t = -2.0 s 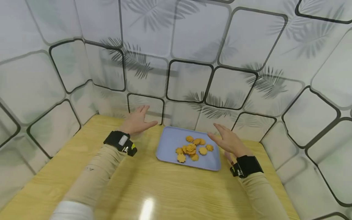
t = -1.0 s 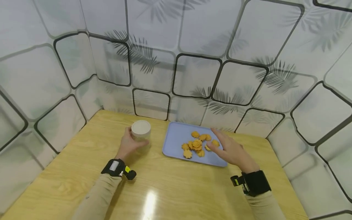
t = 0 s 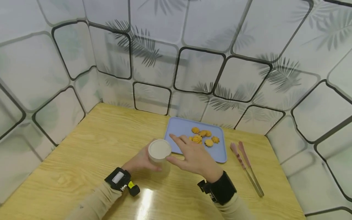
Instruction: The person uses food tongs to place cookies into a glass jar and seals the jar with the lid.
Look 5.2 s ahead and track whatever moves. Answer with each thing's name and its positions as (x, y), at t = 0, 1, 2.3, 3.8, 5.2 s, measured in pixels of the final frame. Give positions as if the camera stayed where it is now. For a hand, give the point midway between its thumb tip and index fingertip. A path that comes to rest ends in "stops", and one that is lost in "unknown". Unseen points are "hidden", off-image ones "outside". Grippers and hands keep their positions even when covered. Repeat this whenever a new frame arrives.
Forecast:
white round jar lid: (159, 149) (161, 154) (160, 155) (156, 155) (170, 155)
right hand: (169, 146) (157, 151) (153, 157) (164, 160) (176, 166)

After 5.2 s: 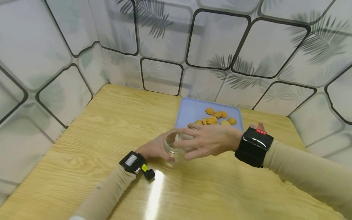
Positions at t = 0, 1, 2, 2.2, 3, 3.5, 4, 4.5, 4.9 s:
white round jar lid: (186, 140) (208, 153) (210, 164) stops
pink food tongs: (261, 128) (261, 128) (261, 128) (261, 128) (268, 148) (264, 145) (249, 140) (237, 137) (234, 137)
left hand: (179, 147) (181, 146) (183, 140) stops
right hand: (192, 151) (202, 158) (202, 164) (203, 163) (267, 142) (266, 147) (251, 140) (241, 138) (241, 138)

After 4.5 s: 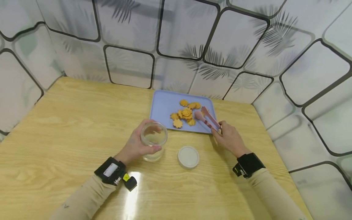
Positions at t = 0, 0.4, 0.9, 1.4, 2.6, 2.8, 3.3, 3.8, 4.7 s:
pink food tongs: (214, 126) (213, 127) (212, 126) (191, 134) (178, 138) (189, 131) (195, 130) (192, 132) (191, 130)
flower-shaped cookie: (200, 114) (200, 114) (198, 112) (166, 118) hidden hidden hidden hidden hidden
right hand: (215, 128) (215, 128) (215, 130) (197, 141) (185, 144) (193, 137) (198, 135) (195, 136) (194, 134)

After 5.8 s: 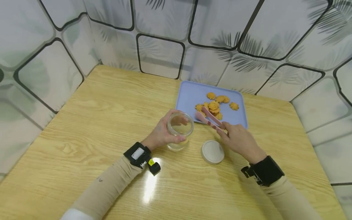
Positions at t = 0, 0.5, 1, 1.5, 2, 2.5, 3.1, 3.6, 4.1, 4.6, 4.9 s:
pink food tongs: (218, 125) (217, 123) (207, 133) (206, 134) (205, 134) (204, 134) (210, 131) (232, 115) (230, 115) stops
flower-shaped cookie: (202, 114) (198, 107) (183, 117) (181, 119) (181, 120) (181, 119) hidden hidden hidden hidden hidden
right hand: (219, 131) (222, 132) (212, 137) (209, 138) (209, 138) (208, 140) (213, 134) (234, 119) (231, 118) stops

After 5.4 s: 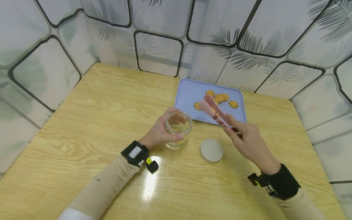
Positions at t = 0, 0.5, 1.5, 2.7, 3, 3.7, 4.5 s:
pink food tongs: (222, 118) (208, 129) (209, 133) (226, 118) (226, 120) (226, 121) (203, 132)
flower-shaped cookie: (206, 102) (184, 116) hidden hidden hidden hidden hidden
flower-shaped cookie: hidden (213, 110) (213, 110) (213, 110) (214, 109) (211, 106) (177, 118)
right hand: (225, 122) (213, 134) (213, 136) (229, 121) (229, 122) (230, 126) (210, 136)

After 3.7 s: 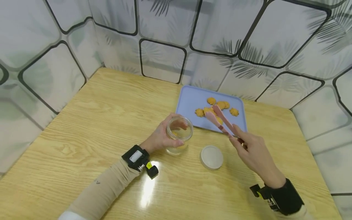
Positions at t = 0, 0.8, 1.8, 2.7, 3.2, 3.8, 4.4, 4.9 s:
pink food tongs: (227, 127) (204, 137) (206, 137) (230, 130) (231, 130) (217, 133) (201, 141) (221, 125)
flower-shaped cookie: (213, 112) (180, 123) hidden hidden hidden hidden hidden hidden
flower-shaped cookie: (219, 121) (219, 121) (219, 121) (219, 121) (221, 118) (197, 113) (179, 125) hidden
right hand: (230, 132) (211, 141) (211, 140) (233, 132) (234, 132) (222, 136) (207, 144) (222, 130)

